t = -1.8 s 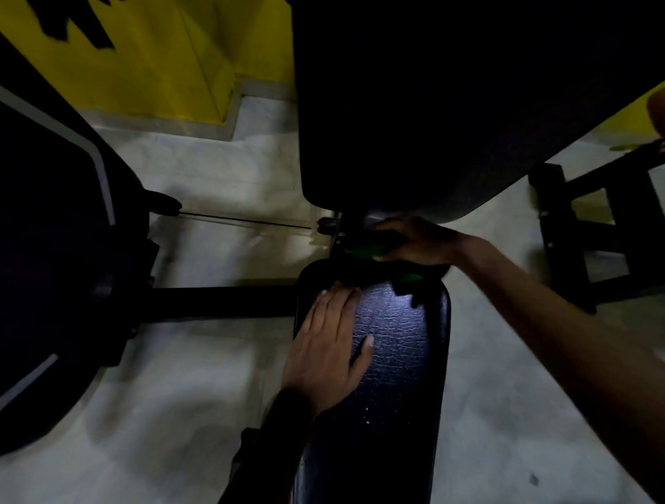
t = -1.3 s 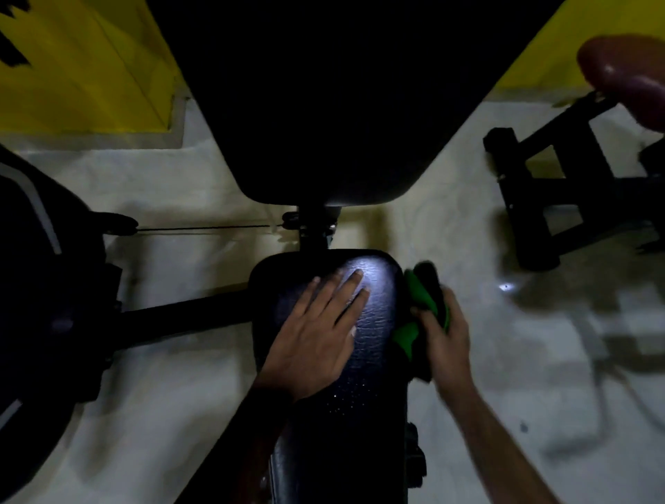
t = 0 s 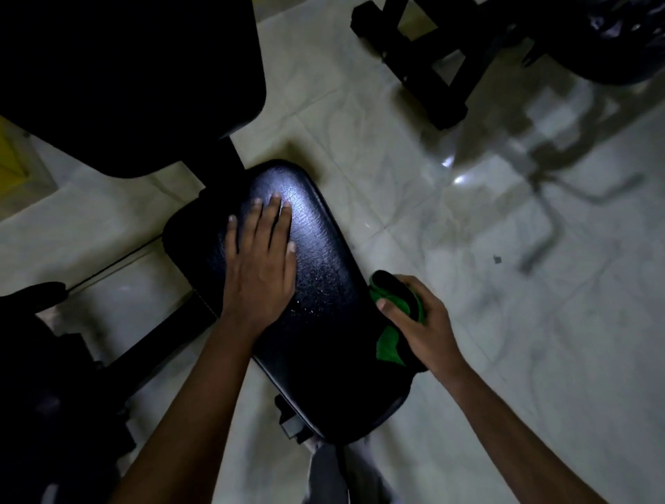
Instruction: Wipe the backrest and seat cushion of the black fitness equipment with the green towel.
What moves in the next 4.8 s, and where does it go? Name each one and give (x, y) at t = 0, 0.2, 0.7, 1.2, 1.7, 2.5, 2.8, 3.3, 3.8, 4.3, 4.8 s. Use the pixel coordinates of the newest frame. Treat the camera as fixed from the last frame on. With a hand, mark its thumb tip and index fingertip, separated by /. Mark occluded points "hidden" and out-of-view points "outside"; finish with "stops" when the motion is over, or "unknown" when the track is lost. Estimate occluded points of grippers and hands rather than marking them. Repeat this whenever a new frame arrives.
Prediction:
green and black towel: (396, 320) (368, 269) (407, 355) (391, 427) (410, 397) (314, 183) (267, 169) (159, 292) (274, 370) (288, 386) (247, 346)
left hand: (287, 241)/(279, 204) (296, 250)/(287, 211) (330, 291)/(319, 237) (362, 340)/(381, 305) (363, 339)/(377, 298) (336, 302)/(307, 262) (336, 299)/(306, 264) (344, 322)/(311, 306) (351, 336)/(316, 322) (350, 332)/(318, 318) (328, 317)/(293, 304)
right hand: (376, 305)/(378, 286) (351, 254)/(358, 233) (392, 332)/(400, 311) (400, 423)/(403, 418) (415, 375)/(431, 365) (294, 174)/(284, 149) (238, 166)/(221, 141) (195, 314)/(158, 326) (283, 409)/(274, 410) (287, 417)/(280, 420) (260, 380)/(242, 382)

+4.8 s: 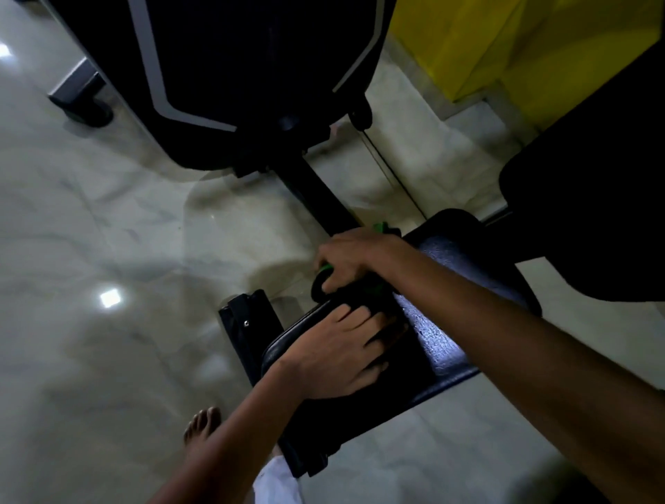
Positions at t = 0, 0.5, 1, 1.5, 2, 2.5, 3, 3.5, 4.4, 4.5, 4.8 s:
green and black towel: (351, 276) (466, 219) (500, 255) (483, 229) (506, 240) (535, 280) (506, 323) (486, 328) (462, 290) (467, 286) (436, 283)
left hand: (385, 360)/(395, 323) (389, 348)/(403, 320) (407, 321)/(419, 303) (384, 325)/(415, 303) (383, 325)/(417, 303) (384, 326)/(415, 303) (424, 277)/(444, 250) (460, 261)/(484, 252) (486, 245)/(500, 256) (489, 240)/(501, 253) (469, 235)/(500, 245)
right hand: (323, 288)/(317, 271) (453, 195)/(456, 193) (498, 243)/(518, 213) (456, 233)/(476, 208) (480, 246)/(503, 216) (509, 278)/(545, 255) (463, 314)/(509, 292) (432, 321)/(478, 297) (413, 278)/(460, 252) (408, 272)/(454, 248) (388, 276)/(420, 244)

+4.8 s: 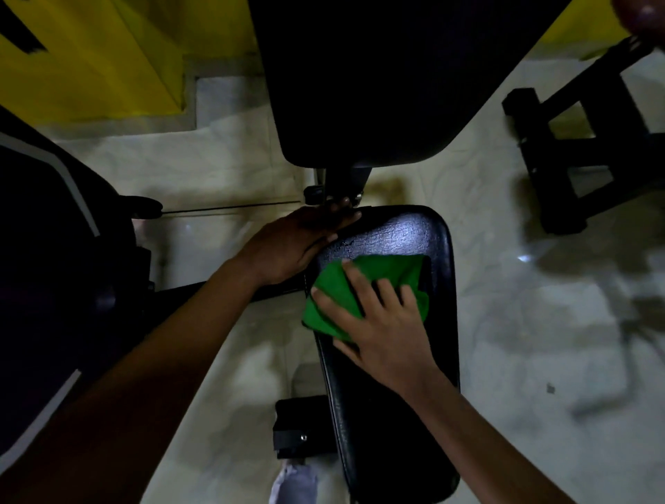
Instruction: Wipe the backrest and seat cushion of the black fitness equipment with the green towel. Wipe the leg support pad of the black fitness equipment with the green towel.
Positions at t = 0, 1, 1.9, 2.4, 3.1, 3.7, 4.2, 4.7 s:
green and black towel: (364, 294) (378, 351) (373, 387) (384, 413) (393, 442) (431, 402) (443, 408) (464, 272)
left hand: (334, 236)/(356, 210) (346, 255)/(358, 226) (359, 283)/(375, 253) (367, 295)/(380, 263) (372, 302)/(384, 269) (372, 304)/(385, 270) (372, 304)/(383, 269) (391, 288)/(383, 251)
right hand: (336, 336)/(321, 287) (350, 394)/(326, 367) (347, 447)/(321, 419) (354, 477)/(330, 439) (373, 473)/(345, 451) (395, 426)/(384, 386) (405, 438)/(401, 391) (452, 273)/(458, 227)

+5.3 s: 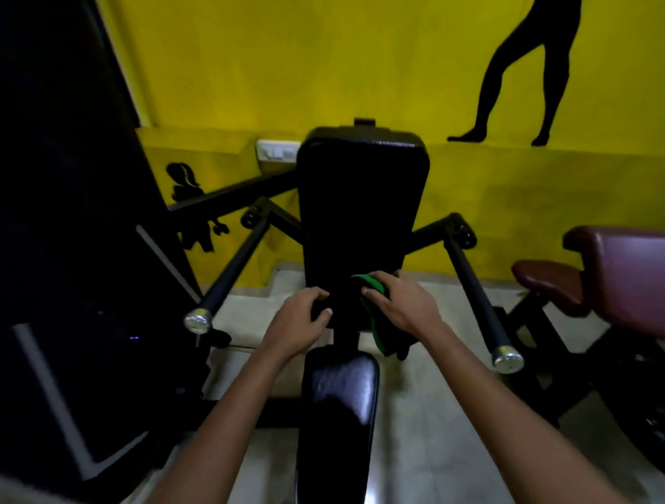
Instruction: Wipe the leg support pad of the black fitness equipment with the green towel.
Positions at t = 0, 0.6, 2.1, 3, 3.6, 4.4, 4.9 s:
green and black towel: (381, 312) (197, 333) hidden hidden outside outside outside
left hand: (325, 307)/(324, 291) (2, 392)/(2, 363) unknown
right hand: (362, 284)/(368, 268) (118, 309)/(150, 287) unknown

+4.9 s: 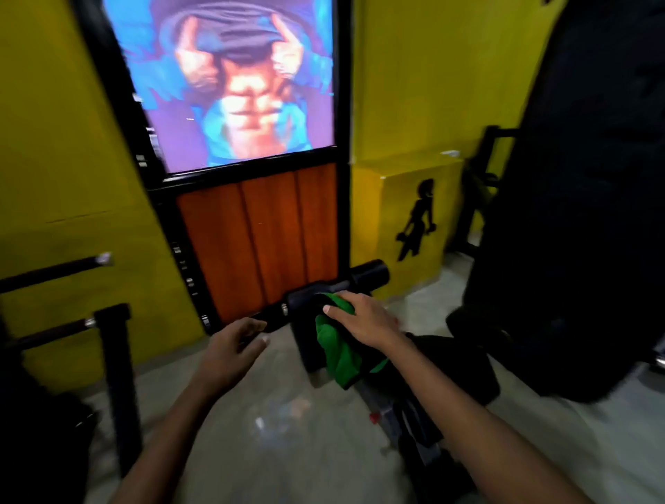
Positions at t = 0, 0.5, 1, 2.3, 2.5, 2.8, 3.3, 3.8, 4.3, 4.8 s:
green and black towel: (343, 343) (474, 355) (450, 382) (479, 355) (475, 352) (492, 367) (502, 413) (484, 425) (431, 413) (428, 390)
left hand: (265, 338)/(266, 328) (398, 305)/(404, 300) (435, 342)/(443, 337) (446, 352)/(457, 346) (447, 353)/(458, 346) (447, 352)/(459, 346) (453, 357)/(472, 355) (455, 367)/(475, 379) (455, 367)/(476, 384) (452, 358)/(474, 378)
right hand: (323, 306)/(329, 300) (483, 317)/(490, 318) (462, 356)/(487, 361) (469, 340)/(495, 340) (477, 335)/(486, 337) (494, 351)/(498, 358) (505, 402)/(519, 418) (491, 415)/(506, 435) (430, 405)/(447, 442) (434, 385)/(455, 411)

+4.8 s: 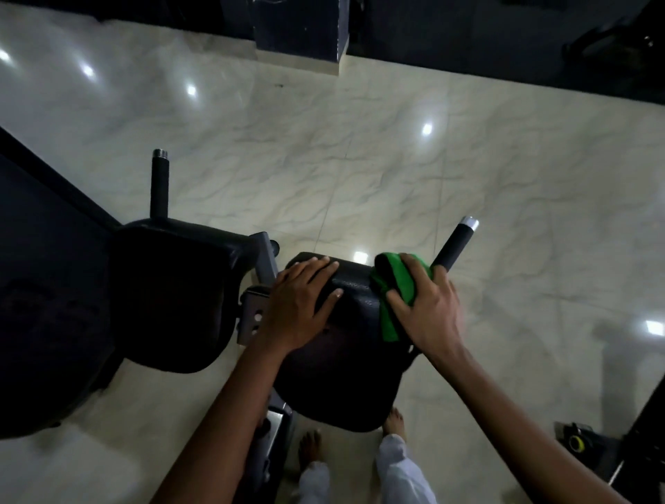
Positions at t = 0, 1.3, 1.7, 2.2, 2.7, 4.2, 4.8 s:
green and black towel: (396, 291) (368, 383) (365, 330) (343, 299) (327, 315) (280, 360) (293, 378)
left hand: (337, 286)/(332, 264) (324, 299)/(332, 265) (305, 304)/(316, 268) (291, 304)/(302, 265) (267, 291)/(282, 260) (228, 286)/(229, 248) (226, 284)/(227, 248)
right hand: (387, 287)/(402, 252) (360, 395)/(331, 373) (339, 356)/(331, 318) (323, 316)/(316, 270) (313, 335)/(293, 300) (253, 395)/(266, 388) (283, 391)/(273, 389)

